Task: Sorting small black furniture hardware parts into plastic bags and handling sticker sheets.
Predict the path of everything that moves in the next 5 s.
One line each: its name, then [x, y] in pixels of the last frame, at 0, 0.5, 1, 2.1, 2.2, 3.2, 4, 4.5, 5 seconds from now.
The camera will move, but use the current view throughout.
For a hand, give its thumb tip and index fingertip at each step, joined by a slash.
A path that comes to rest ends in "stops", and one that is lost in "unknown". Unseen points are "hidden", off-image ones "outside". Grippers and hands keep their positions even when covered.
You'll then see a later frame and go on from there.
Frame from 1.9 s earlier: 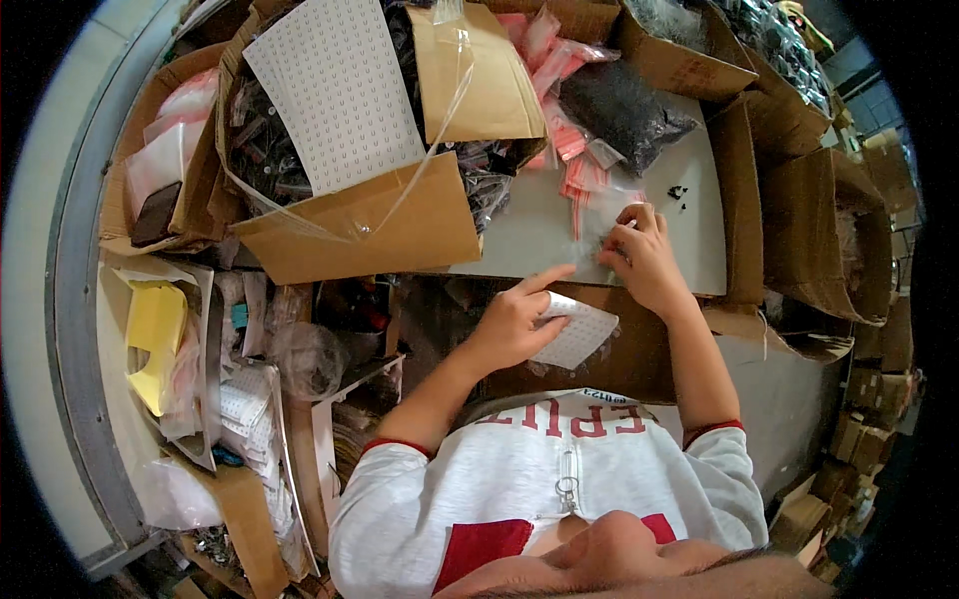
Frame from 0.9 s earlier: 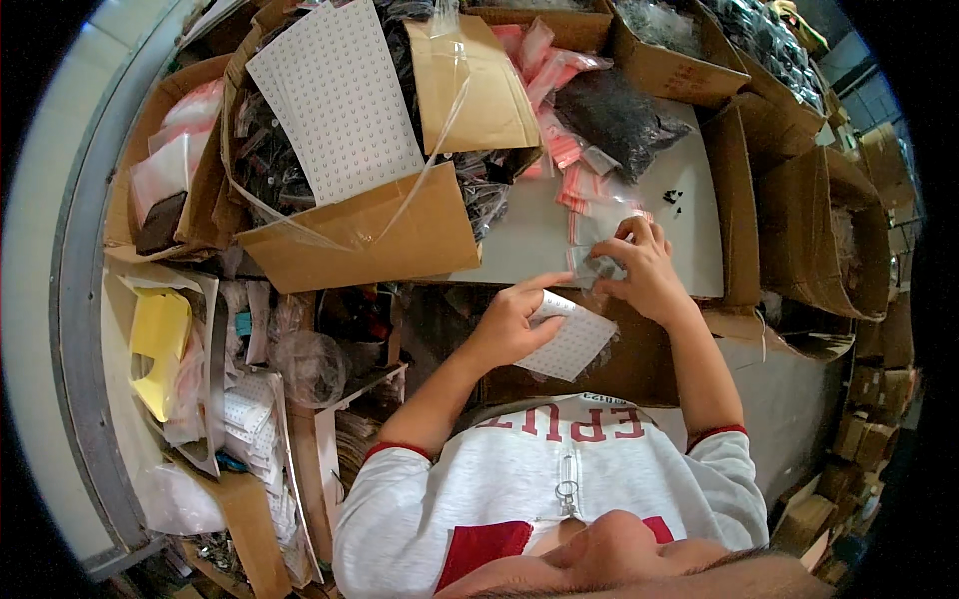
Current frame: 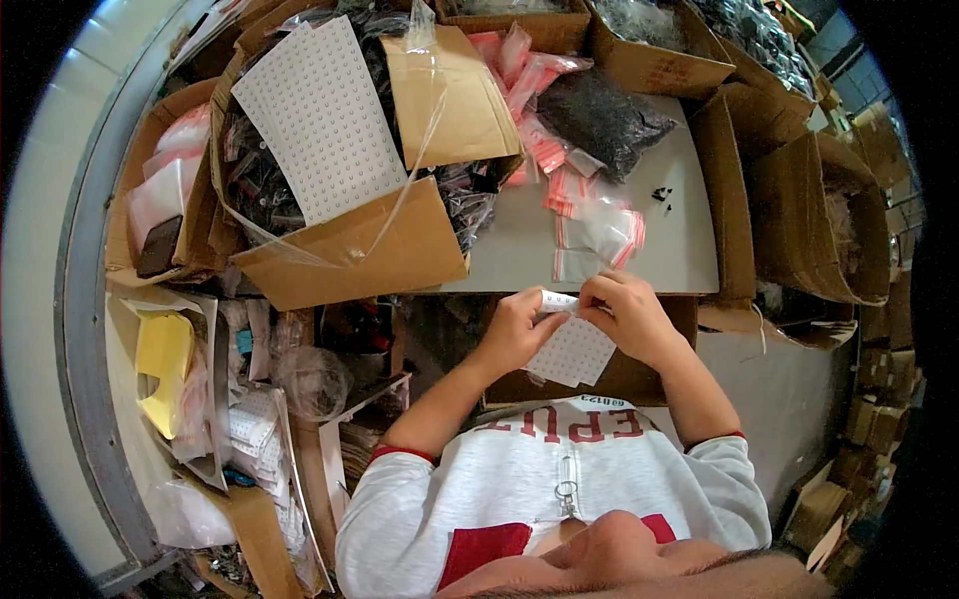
small white sticker sheet: [569, 344] [579, 336] [578, 337] [582, 336] [582, 333] [585, 342] [584, 349] [583, 337] [584, 328]
small clear zip bag: [577, 234] [577, 234] [577, 246] [571, 243] [572, 247] [608, 269] hidden hidden hidden
left hand: [564, 319]/[558, 305] [572, 323]/[569, 304] [568, 323]/[568, 304] [571, 320]/[572, 305] [570, 317]/[570, 302] [584, 323]/[571, 313] [587, 326]/[585, 312] [578, 323]/[566, 315] [574, 326]/[567, 318]
right hand: [584, 312]/[589, 299] [594, 266]/[596, 247] [593, 262]/[605, 241] [585, 244]/[587, 226] [587, 243]/[589, 222] [612, 292]/[619, 253] [586, 322]/[595, 306] [602, 275]/[621, 253] [603, 275]/[604, 262]

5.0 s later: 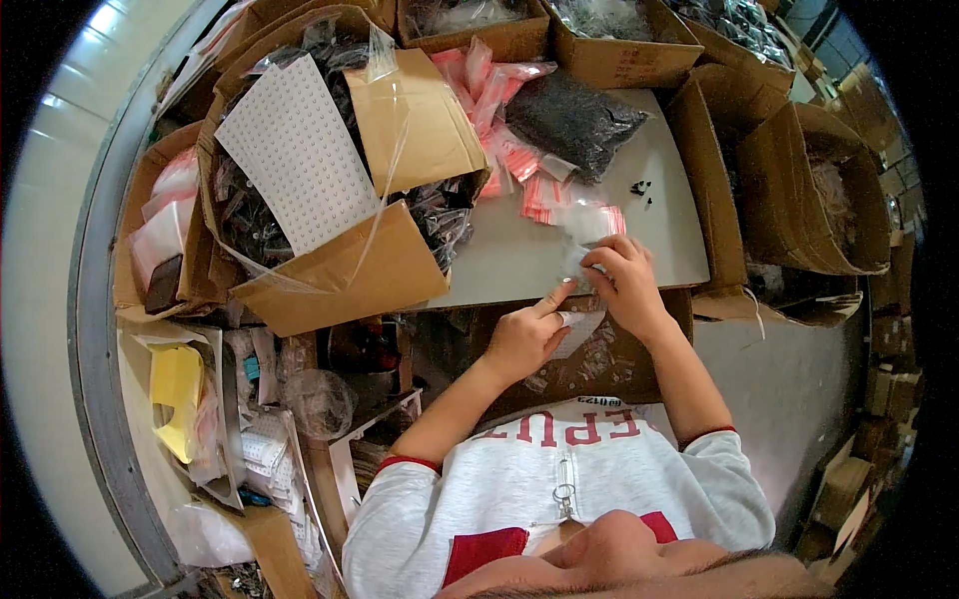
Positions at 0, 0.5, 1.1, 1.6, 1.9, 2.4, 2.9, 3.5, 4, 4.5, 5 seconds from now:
small white sticker sheet: [575, 331] [574, 321] [565, 335] [561, 359] [561, 357] [555, 360] [553, 360] [561, 340] [555, 336] [539, 330] [533, 338]
small clear zip bag: [580, 270] [571, 274] [577, 269] [584, 293] hidden hidden hidden hidden hidden hidden hidden
small clear zip bag: hidden hidden hidden [582, 270] [582, 270] [582, 270] [582, 270] [578, 266] [571, 274] [561, 283] [537, 279]
left hand: [565, 329]/[558, 322] [562, 328]/[561, 323] [556, 334]/[552, 323] [541, 346]/[537, 331] [548, 343]/[547, 334] [544, 342]/[541, 329] [540, 334]/[537, 323] [559, 332]/[558, 317] [549, 333]/[545, 321] [532, 333]/[536, 321] [521, 336]/[516, 328]
right hand: [588, 276]/[588, 263] [588, 290]/[584, 282] [596, 301]/[584, 284] [602, 321]/[604, 304] [581, 351]/[588, 323] [591, 339]/[592, 320] [598, 329]/[597, 319] [583, 279]/[595, 248] [571, 284]/[587, 246] [589, 269]/[595, 245] [562, 273]/[564, 259]

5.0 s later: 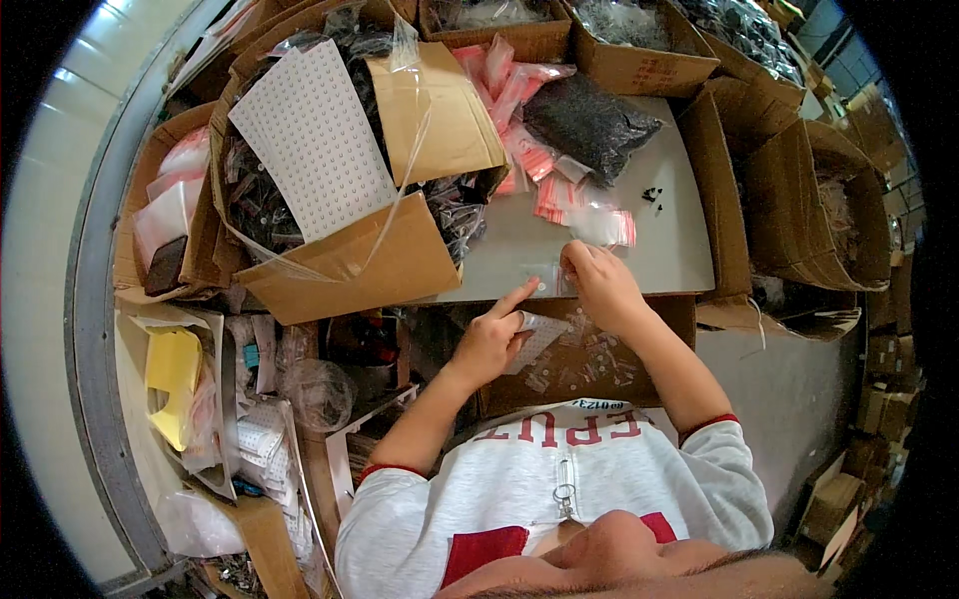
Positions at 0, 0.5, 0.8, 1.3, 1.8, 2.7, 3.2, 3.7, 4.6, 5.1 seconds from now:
small white sticker sheet: [538, 337] [556, 347] [560, 351] [566, 360] [563, 353] [577, 336] [573, 355] [583, 349] [592, 351] [592, 356]
small clear zip bag: [545, 279] [560, 281] [564, 282] hidden hidden hidden hidden hidden hidden hidden
small clear zip bag: hidden hidden hidden [598, 240] [598, 240] [593, 256] [594, 276] hidden hidden hidden
left hand: [526, 334]/[522, 326] [543, 350]/[549, 332] [548, 352]/[552, 335] [553, 356]/[559, 337] [553, 333]/[553, 319] [580, 313]/[569, 302] [576, 335]/[569, 328] [588, 333]/[581, 326] [591, 335]/[589, 324] [591, 335]/[590, 322]
right hand: [570, 273]/[574, 259] [583, 274]/[589, 257] [591, 272]/[595, 254] [607, 320]/[591, 303] [588, 325]/[589, 311] [601, 241]/[605, 217] [615, 233]/[624, 218] [625, 277]/[645, 254] [633, 284]/[648, 256] [604, 328]/[605, 310]

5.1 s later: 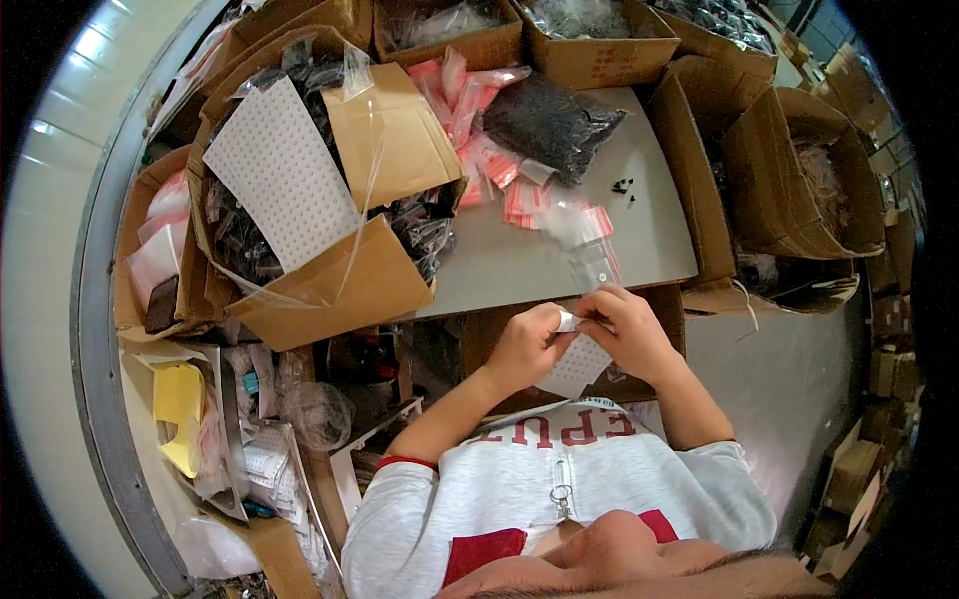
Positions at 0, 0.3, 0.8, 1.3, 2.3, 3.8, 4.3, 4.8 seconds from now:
small white sticker sheet: [575, 356] [578, 361] [587, 343] [580, 338] [581, 349] [583, 361] [589, 349] [572, 352]
small clear zip bag: [595, 267] [595, 267] [593, 277] [601, 281] [607, 303] hidden hidden hidden
right hand: [584, 328]/[584, 310] [588, 330]/[590, 317] [606, 250]/[602, 236] [615, 251]/[621, 222] [597, 231]/[610, 224] [588, 330]/[597, 316] [618, 259]/[632, 250] [602, 334]/[605, 314]

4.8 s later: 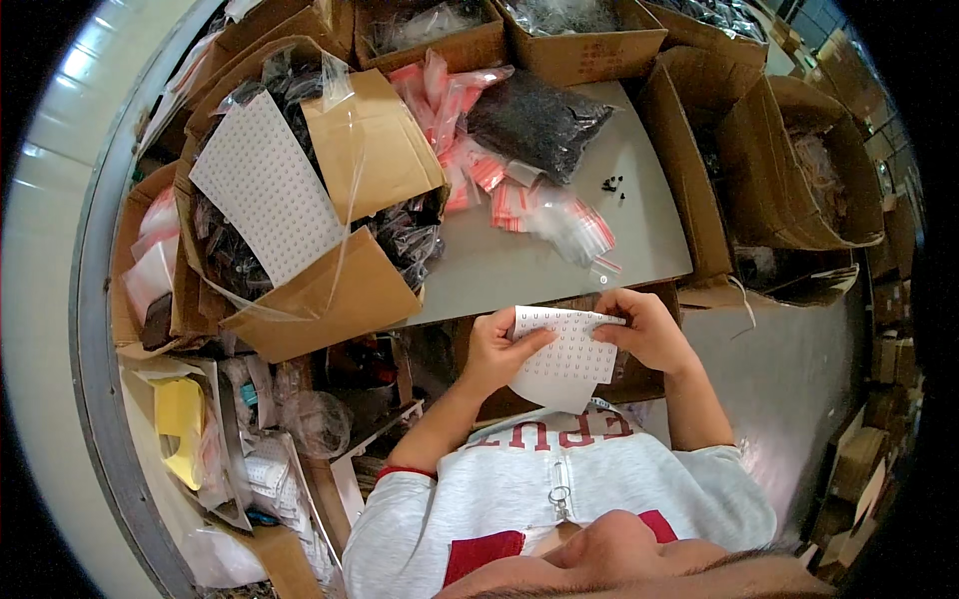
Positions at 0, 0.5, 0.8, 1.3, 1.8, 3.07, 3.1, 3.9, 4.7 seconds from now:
small white sticker sheet: [565, 355] [555, 348] [541, 325] [541, 316] [543, 311] [542, 311] [542, 311] [540, 323] [545, 318]
small clear zip bag: [602, 274] [602, 274] [602, 274] [607, 269] [612, 279] [607, 310] [607, 310] hidden hidden
left hand: [549, 335]/[545, 319] [542, 324]/[537, 310] [531, 299]/[525, 287] [532, 295]/[522, 287] [534, 288]/[519, 283] [530, 287]/[524, 275] [530, 287]/[523, 275] [535, 298]/[522, 291] [543, 296]/[518, 293]
right hand: [595, 335]/[598, 315] [599, 314]/[600, 302] [608, 301]/[606, 287] [618, 250]/[627, 227] [620, 284]/[631, 248] [617, 277]/[615, 253] [617, 279]/[613, 253] [576, 301]/[578, 291] [593, 241]/[593, 220]

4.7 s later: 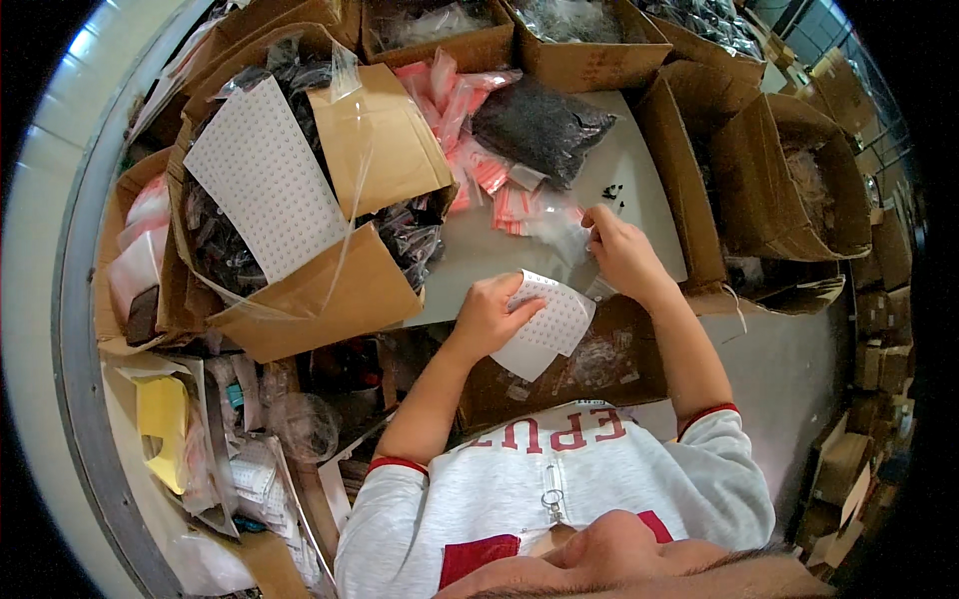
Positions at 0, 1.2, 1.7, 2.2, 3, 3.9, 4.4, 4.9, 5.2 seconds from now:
small clear zip bag: hidden [607, 251] [608, 256] [610, 256] [615, 244] [606, 242] [603, 241] [577, 263] [587, 280]
right hand: [590, 247]/[591, 226] [623, 262]/[632, 240] [621, 269]/[628, 256] [619, 262]/[630, 250] [632, 246]/[637, 231] [542, 297]/[541, 282] [618, 246]/[619, 224] [578, 266]/[577, 243] [593, 262]/[599, 243]

